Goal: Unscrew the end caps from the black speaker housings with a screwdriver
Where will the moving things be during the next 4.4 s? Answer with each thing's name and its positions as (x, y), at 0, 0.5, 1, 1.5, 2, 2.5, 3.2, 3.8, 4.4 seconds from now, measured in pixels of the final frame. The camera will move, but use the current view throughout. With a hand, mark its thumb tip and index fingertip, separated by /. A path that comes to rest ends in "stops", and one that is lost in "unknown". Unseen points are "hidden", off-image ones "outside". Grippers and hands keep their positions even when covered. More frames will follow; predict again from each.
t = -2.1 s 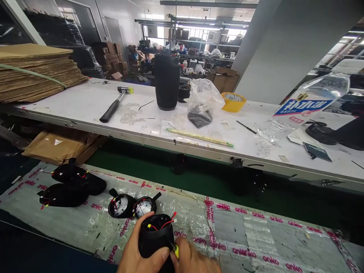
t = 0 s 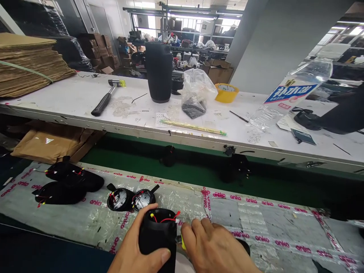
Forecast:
black cylindrical speaker housing: (158, 240) (156, 236) (170, 232) (166, 235) (166, 236) (168, 240) (167, 236) (169, 238) (164, 237)
yellow and black screwdriver: (183, 243) (200, 217) (195, 220) (189, 233) (187, 238) (186, 241) (185, 235) (188, 238) (201, 219)
left hand: (165, 247)/(156, 207) (145, 231)/(161, 207) (169, 231)/(162, 203) (164, 232)/(168, 207) (170, 239)/(169, 208) (175, 246)/(167, 208) (175, 237)/(169, 204) (171, 241)/(160, 207) (163, 230)/(163, 201)
right hand: (188, 238)/(189, 239) (189, 223)/(187, 205) (181, 230)/(187, 229) (192, 235)/(188, 231) (186, 235)/(187, 232) (200, 242)/(194, 247) (184, 235)/(186, 237) (188, 238)/(189, 237) (195, 220)/(193, 216)

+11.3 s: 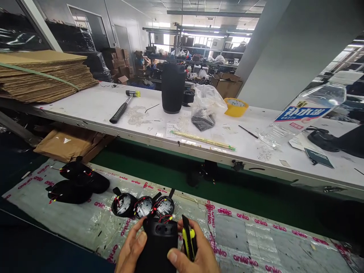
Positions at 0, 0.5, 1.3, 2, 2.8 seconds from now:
black cylindrical speaker housing: (158, 246) (157, 249) (164, 249) (163, 251) (167, 254)
yellow and black screwdriver: (188, 239) (192, 236) (186, 250) (189, 254) (188, 261)
left hand: (143, 223)/(147, 215) (150, 231)/(162, 226) (164, 253)/(169, 214) (167, 255)/(167, 215) (176, 263)/(167, 218)
right hand: (170, 249)/(178, 220) (180, 245)/(180, 220) (184, 253)/(186, 244) (194, 251)/(189, 250) (202, 257)/(193, 255)

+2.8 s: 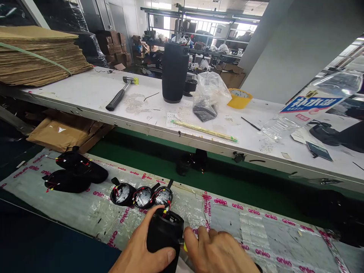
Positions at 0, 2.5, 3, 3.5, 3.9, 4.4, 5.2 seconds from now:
black cylindrical speaker housing: (164, 240) (161, 239) (162, 240) (158, 236) (163, 232) stops
yellow and black screwdriver: (185, 246) hidden (181, 250) (195, 222) (184, 236) (184, 242) (187, 238)
left hand: (174, 249)/(165, 207) (167, 247)/(161, 205) (165, 251)/(161, 207) (158, 228)/(159, 206) (171, 239)/(161, 201) (166, 247)/(159, 205) (166, 240)/(164, 203)

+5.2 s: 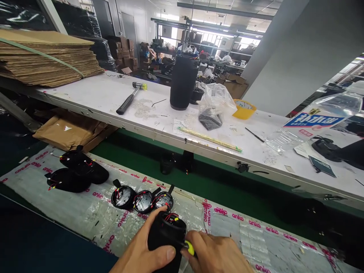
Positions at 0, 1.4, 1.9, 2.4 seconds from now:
black cylindrical speaker housing: (166, 242) (163, 241) (138, 234) (169, 235)
yellow and black screwdriver: (189, 247) (211, 236) (205, 241) (201, 245)
left hand: (170, 247)/(167, 209) (161, 227)/(163, 209) (139, 206)/(155, 216) (163, 228)/(157, 200)
right hand: (185, 247)/(190, 246) (200, 231)/(195, 228) unknown

